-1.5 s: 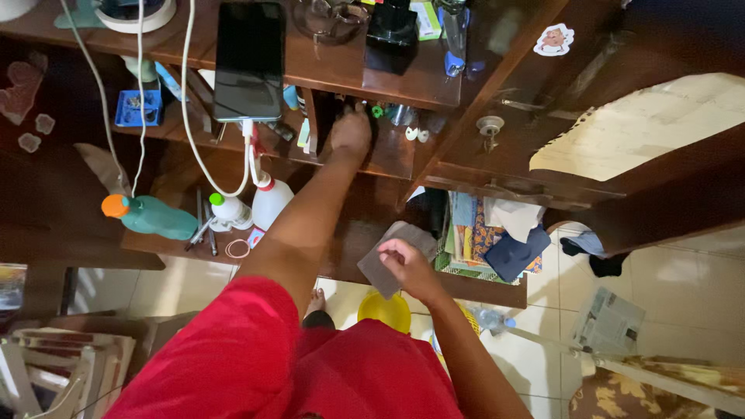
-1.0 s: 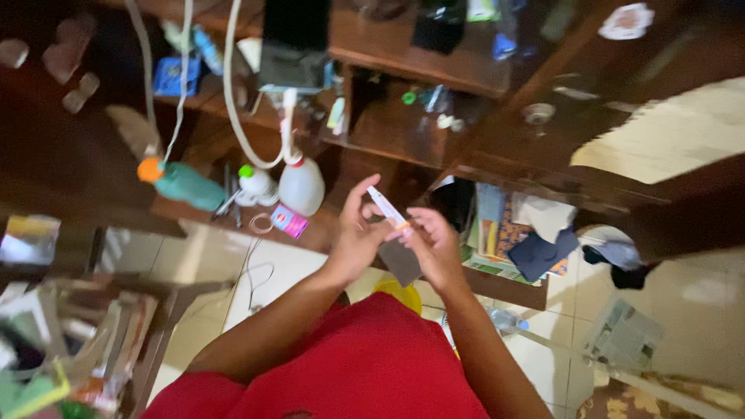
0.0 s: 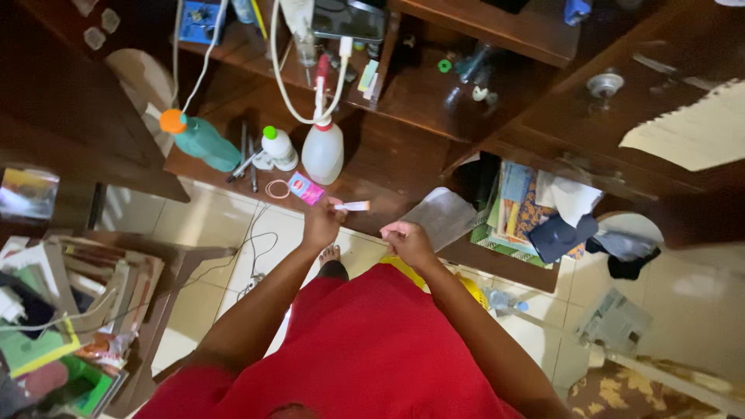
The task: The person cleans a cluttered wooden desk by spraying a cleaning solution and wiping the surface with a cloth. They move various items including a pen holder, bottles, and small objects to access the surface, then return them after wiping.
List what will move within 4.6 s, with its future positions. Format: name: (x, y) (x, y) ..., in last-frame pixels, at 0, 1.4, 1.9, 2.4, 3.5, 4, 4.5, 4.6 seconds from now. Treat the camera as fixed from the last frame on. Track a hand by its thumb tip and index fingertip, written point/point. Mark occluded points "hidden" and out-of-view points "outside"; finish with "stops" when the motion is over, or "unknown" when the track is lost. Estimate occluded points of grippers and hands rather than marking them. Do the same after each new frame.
clear pen holder with pens: (468, 77) (474, 84) (411, 190) (352, 221) (369, 141) stops
small white tube with orange end: (352, 206) hidden hidden hidden hidden hidden (364, 197) (364, 197)
small white trinkets: (483, 94) (483, 94) (483, 94) (483, 94) (483, 94) (483, 94) (477, 115) (483, 112)
left hand: (343, 210)/(339, 205) (483, 106)/(482, 93) (409, 218)/(403, 203) (344, 249)/(335, 235) (397, 177)/(395, 156) (455, 80)/(453, 75) (451, 76)/(454, 66) (445, 76)/(446, 66)
right hand: (385, 235)/(382, 235) (476, 198)/(475, 189) (400, 220)/(432, 166) (348, 248)/(367, 216) (431, 223)/(438, 201) (446, 148)/(470, 126) (444, 130)/(472, 108) (444, 127)/(454, 127)

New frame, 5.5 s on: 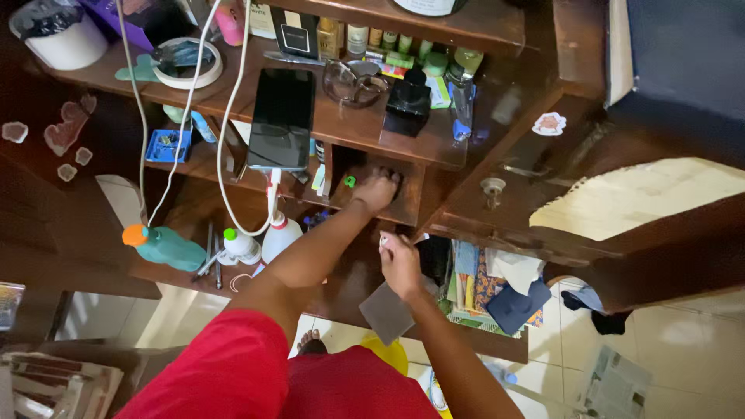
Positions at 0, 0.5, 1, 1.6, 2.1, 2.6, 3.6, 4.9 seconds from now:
small white trinkets: (383, 242) (406, 253) (402, 260) (403, 261) (427, 303) (459, 329) (294, 307) (352, 303)
left hand: (393, 179)/(389, 176) (371, 182)/(368, 176) (381, 191)/(379, 186) (397, 194)/(387, 193) (386, 256)/(388, 255) (395, 255)/(391, 255) (305, 287)/(315, 285) (283, 229)/(253, 205)
right hand: (383, 248)/(383, 233) (404, 259)/(406, 244) (402, 265)/(403, 251) (406, 264)/(404, 250) (432, 292)/(427, 289) (463, 320)/(456, 314) (313, 301)/(305, 290) (357, 276)/(351, 279)

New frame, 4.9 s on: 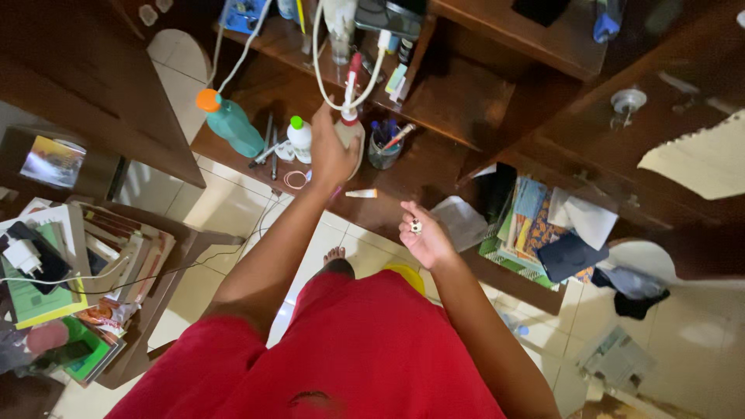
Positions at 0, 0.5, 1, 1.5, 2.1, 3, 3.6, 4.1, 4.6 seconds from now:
gray cleaning cloth: (459, 222) (459, 222) (459, 222) (459, 222) (459, 222) (459, 222) (459, 222) (442, 228) (432, 232)
spray bottle with red nozzle: (349, 140) (342, 140) (329, 127) (319, 121) stops
clear pen holder with pens: (387, 143) (387, 143) (387, 143) (387, 143) (387, 143) (370, 144) (361, 133) stops
small green plastic piece: hidden hidden (398, 187) (355, 188) (340, 173) (322, 156) stops
small white trinkets: (416, 226) (399, 191) (393, 190) (355, 193) (347, 182) (336, 168) stops
left hand: (354, 136)/(331, 101) (347, 112)/(329, 79) (320, 79)/(288, 63) (349, 178)/(358, 179) (326, 157)/(327, 160) (365, 156)/(368, 149) (320, 172)/(310, 157) (291, 169)/(290, 164) (298, 175)/(295, 174)
right hand: (413, 205)/(405, 206) (392, 171)/(385, 168) (397, 190)/(399, 182) (350, 195)/(350, 169) (381, 186)/(399, 165) (375, 168)/(375, 143) (404, 210)/(412, 196) (451, 240)/(460, 234) (446, 232)/(449, 226)

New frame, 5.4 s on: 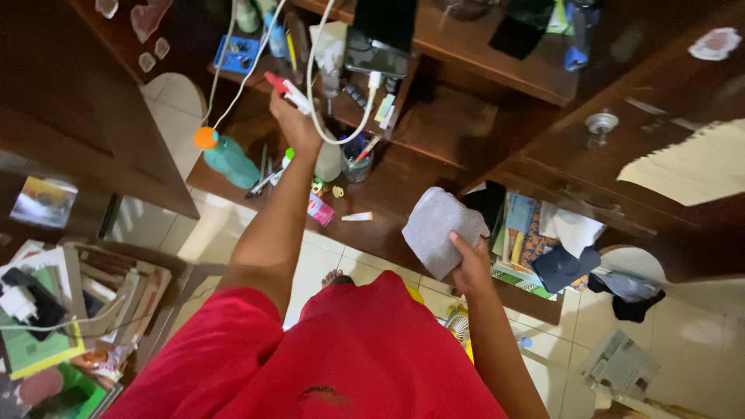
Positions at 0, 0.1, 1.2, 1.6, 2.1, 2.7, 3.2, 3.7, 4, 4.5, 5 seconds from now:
gray cleaning cloth: (441, 230) (455, 238) (492, 167) (484, 76) (454, 56) (479, 77) (468, 87) (445, 63) (449, 87) (431, 77) (451, 88)
spray bottle with red nozzle: (325, 154) (324, 154) (353, 242) (346, 241) (337, 231) (343, 232) (344, 237) (335, 236) (341, 235) (334, 239) (348, 231)
left hand: (312, 98)/(274, 80) (313, 95)/(282, 79) (391, 183)/(391, 171) (392, 179)/(393, 172) (378, 174)/(383, 160) (388, 169)/(392, 160) (385, 161)/(384, 151) (385, 167)/(386, 157) (390, 166)/(392, 158) (385, 168)/(386, 162) (398, 165)/(400, 158)
right hand: (454, 235)/(457, 221) (456, 240)/(459, 226) (459, 193)/(460, 182) (445, 135)/(453, 132) (413, 137)/(423, 114) (420, 110)/(430, 107) (432, 132)/(456, 121) (410, 150)/(415, 125) (404, 154)/(423, 133) (389, 154)/(396, 129) (402, 135)/(409, 114)

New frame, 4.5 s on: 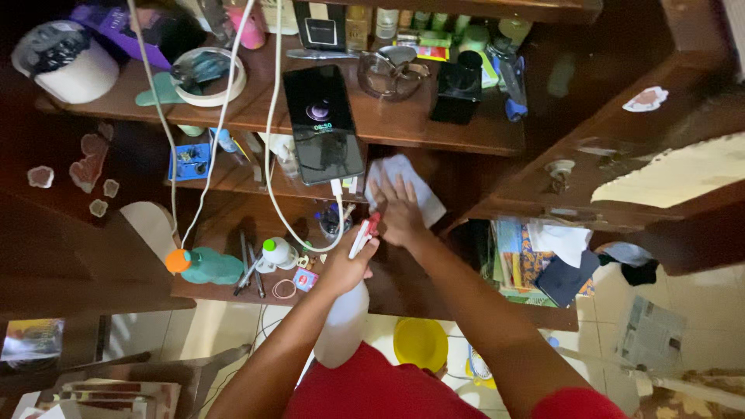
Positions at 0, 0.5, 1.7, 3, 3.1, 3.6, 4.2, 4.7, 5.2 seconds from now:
gray cleaning cloth: (404, 191) (414, 181) (423, 195) (428, 184) (430, 184) (418, 192) (409, 179) (435, 176) (435, 182)
spray bottle with red nozzle: (342, 318) (358, 308) (368, 302) (363, 310) (361, 312) (351, 307) (359, 321) (354, 316) (370, 310)
left hand: (376, 238)/(375, 228) (389, 233)/(388, 222) (401, 219)/(404, 219) (385, 235)/(384, 227) (383, 237)/(382, 230) (375, 233)/(374, 219) (383, 241)/(381, 232) (380, 235)/(378, 223) (405, 231)/(405, 219)
right hand: (375, 211)/(376, 184) (384, 189)/(384, 165) (399, 221)/(409, 187) (406, 187)/(429, 164) (407, 175)/(428, 155) (395, 207)/(410, 179) (382, 184)/(386, 160) (416, 176)/(436, 154) (409, 183)/(428, 155)

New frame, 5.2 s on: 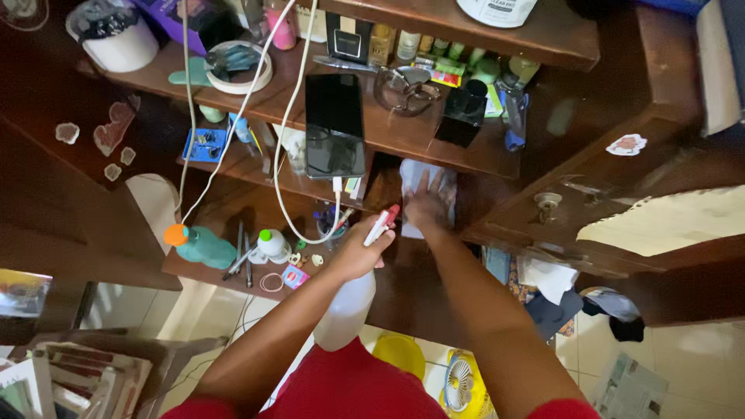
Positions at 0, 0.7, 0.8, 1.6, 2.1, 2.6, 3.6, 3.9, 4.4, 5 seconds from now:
gray cleaning cloth: (427, 192) (429, 256) (445, 271) (421, 299) (390, 296) (343, 260) (461, 184) (453, 174) (452, 180) (443, 189)
spray bottle with red nozzle: (346, 304) (367, 311) (379, 306) (440, 239) (440, 239) (405, 280) (421, 317) (432, 313) (434, 302) (443, 301)
left hand: (390, 233)/(392, 222) (405, 240)/(406, 231) (408, 239)/(406, 226) (380, 305)/(391, 279) (373, 292)/(379, 273) (340, 252)/(342, 246) (464, 169)/(474, 165) (465, 155)/(476, 161) (470, 172)/(474, 156) (432, 209)/(444, 190)
right hand: (402, 191)/(423, 166) (432, 259)/(432, 230) (446, 266)/(449, 245) (453, 300)/(427, 263) (443, 272)/(445, 253) (397, 253)/(414, 219) (415, 270)/(448, 245) (429, 267)/(462, 241) (429, 260)/(462, 230) (429, 269)/(456, 233)

